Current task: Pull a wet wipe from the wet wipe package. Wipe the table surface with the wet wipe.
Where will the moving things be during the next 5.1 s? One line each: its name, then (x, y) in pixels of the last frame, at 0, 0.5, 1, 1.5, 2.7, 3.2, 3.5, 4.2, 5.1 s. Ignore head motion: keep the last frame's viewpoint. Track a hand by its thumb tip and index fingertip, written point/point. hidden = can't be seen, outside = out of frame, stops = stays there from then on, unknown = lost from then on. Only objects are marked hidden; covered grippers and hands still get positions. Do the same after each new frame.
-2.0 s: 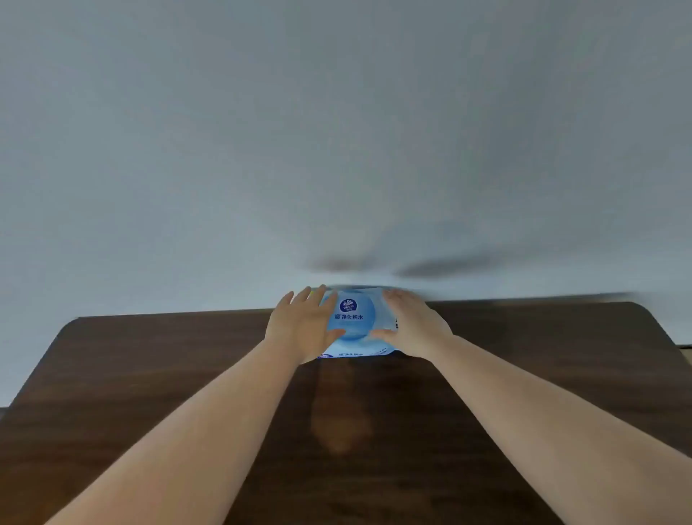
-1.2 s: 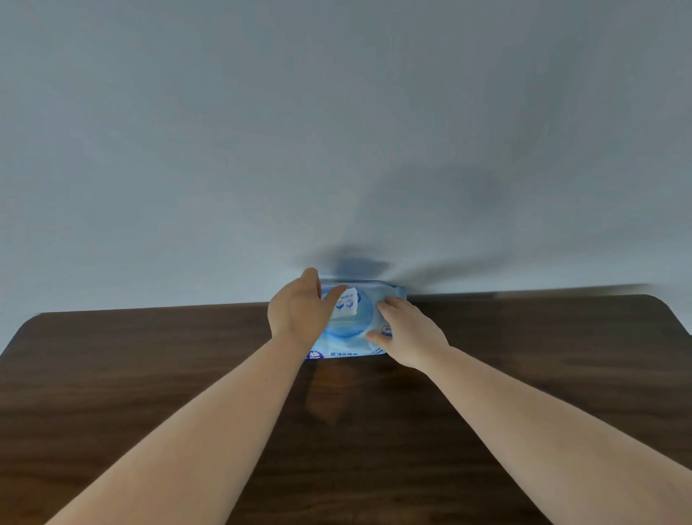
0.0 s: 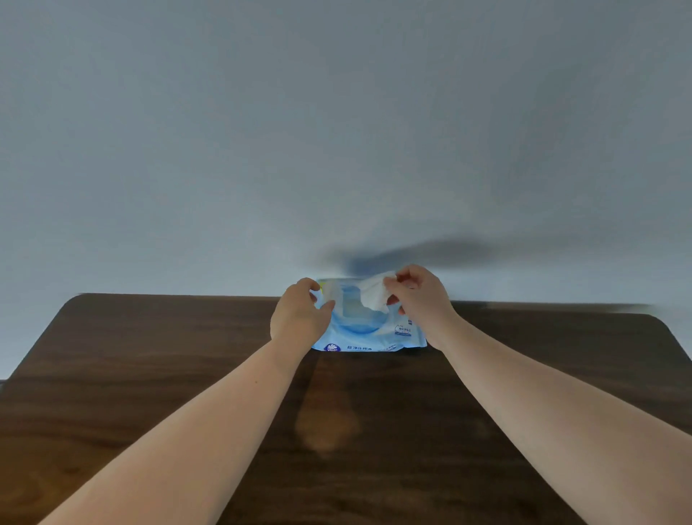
white wet wipe: (375, 292) (354, 314) (346, 340) (321, 405) (188, 428) (37, 416) (43, 410) (406, 391) (674, 425)
left hand: (330, 297)/(319, 291) (347, 306)/(346, 309) (305, 334)/(309, 338) (273, 374)/(274, 388) (122, 521)/(66, 462) outside/(31, 475) outside/(27, 476) (313, 484)/(287, 413) (570, 489)/(521, 395)
right hand: (388, 279)/(391, 284) (362, 304)/(357, 306) (390, 310)/(386, 315) (344, 426)/(341, 422) (167, 453)/(181, 406) (5, 449)/(25, 402) (10, 443)/(32, 397) (381, 399)/(403, 367) (646, 424)/(668, 405)

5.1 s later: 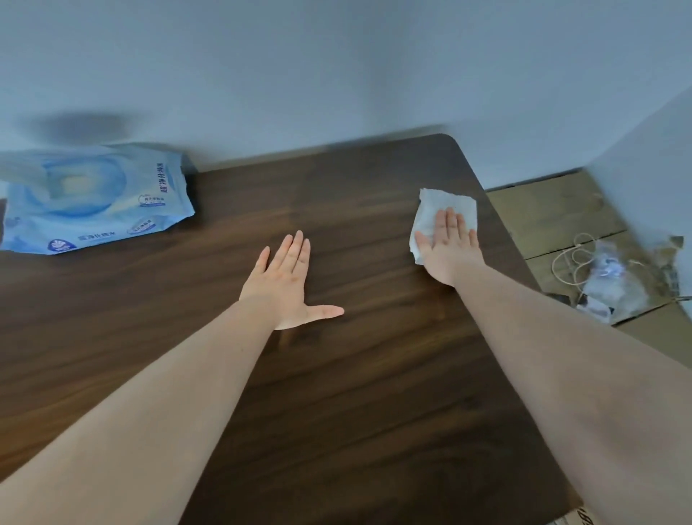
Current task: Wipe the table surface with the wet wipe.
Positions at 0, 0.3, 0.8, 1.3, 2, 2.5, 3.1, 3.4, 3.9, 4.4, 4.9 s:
white wet wipe: (444, 225) (281, 236) outside outside outside (301, 238) (473, 267) (446, 294) (145, 366) outside outside
left hand: (343, 306)/(306, 237) (238, 316)/(193, 254) outside outside outside (185, 346)/(152, 285) (320, 337)/(277, 268) (302, 373)/(259, 295) outside outside outside
right hand: (422, 231)/(444, 210) (257, 250)/(274, 215) outside outside outside (275, 250)/(298, 216) (447, 273)/(471, 248) (420, 302)/(444, 274) (110, 394)/(134, 338) outside outside

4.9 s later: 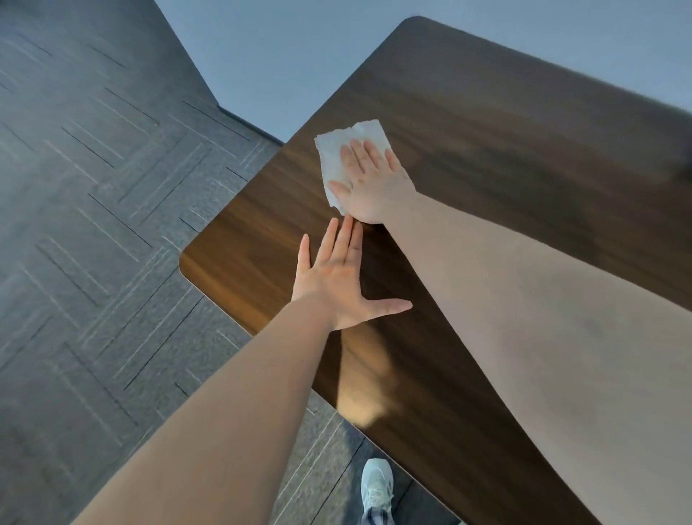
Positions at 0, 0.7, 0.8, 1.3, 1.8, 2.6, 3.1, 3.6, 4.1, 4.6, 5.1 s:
white wet wipe: (354, 163) outside outside outside outside (520, 250) (348, 193) (374, 239) (672, 392) outside outside
left hand: (408, 295)/(362, 216) (624, 385)/(587, 289) outside/(675, 330) outside outside (397, 323)/(332, 250) (368, 317)/(310, 249) (367, 321)/(310, 254) (554, 448)/(512, 339) outside outside
right hand: (334, 177)/(345, 142) outside outside outside outside (487, 258)/(512, 220) (318, 206)/(338, 169) (351, 254)/(368, 211) (633, 396)/(672, 355) outside outside

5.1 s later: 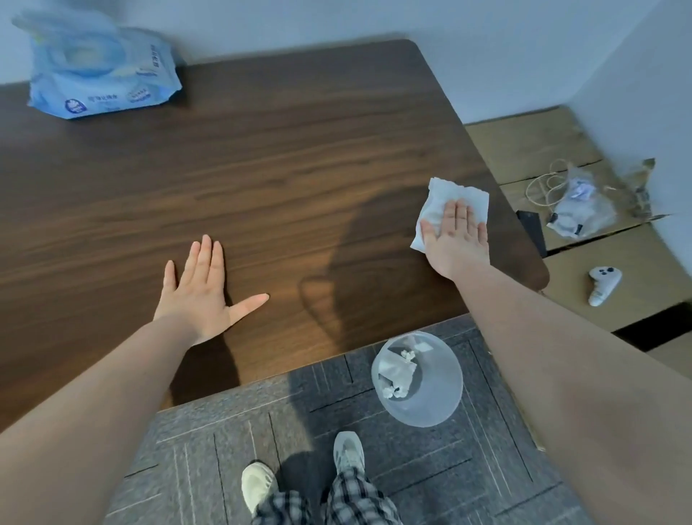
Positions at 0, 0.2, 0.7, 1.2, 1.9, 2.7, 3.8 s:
white wet wipe: (451, 217) (415, 226) (102, 255) outside outside (366, 229) (245, 274)
left hand: (264, 293)/(216, 241) (259, 294)/(215, 243) outside outside outside (225, 305)/(196, 249) (53, 393)/(15, 333)
right hand: (427, 221)/(453, 201) (389, 231)/(416, 210) (67, 275)/(95, 232) outside outside (341, 238)/(364, 208) (215, 291)/(244, 251)

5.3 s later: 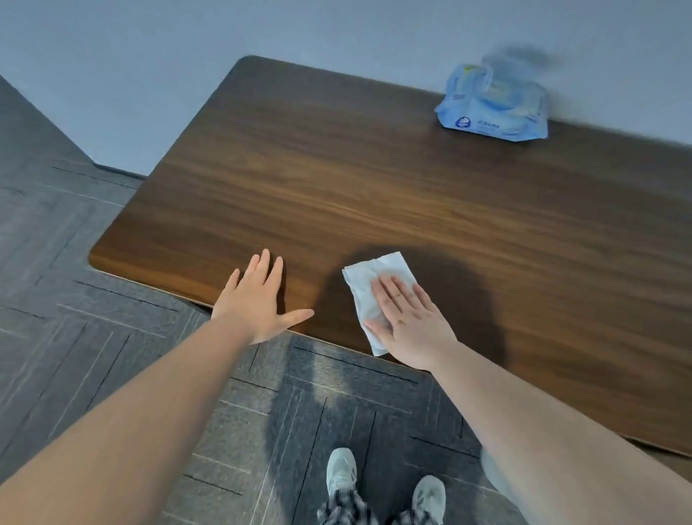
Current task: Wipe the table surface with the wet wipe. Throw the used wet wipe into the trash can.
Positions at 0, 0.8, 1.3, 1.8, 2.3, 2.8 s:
white wet wipe: (382, 299) outside outside outside (664, 508) (610, 480)
left hand: (314, 308)/(280, 252) outside/(685, 340) outside outside outside outside
right hand: (369, 317)/(376, 275) outside outside outside outside/(661, 517) (608, 494)/(620, 487)

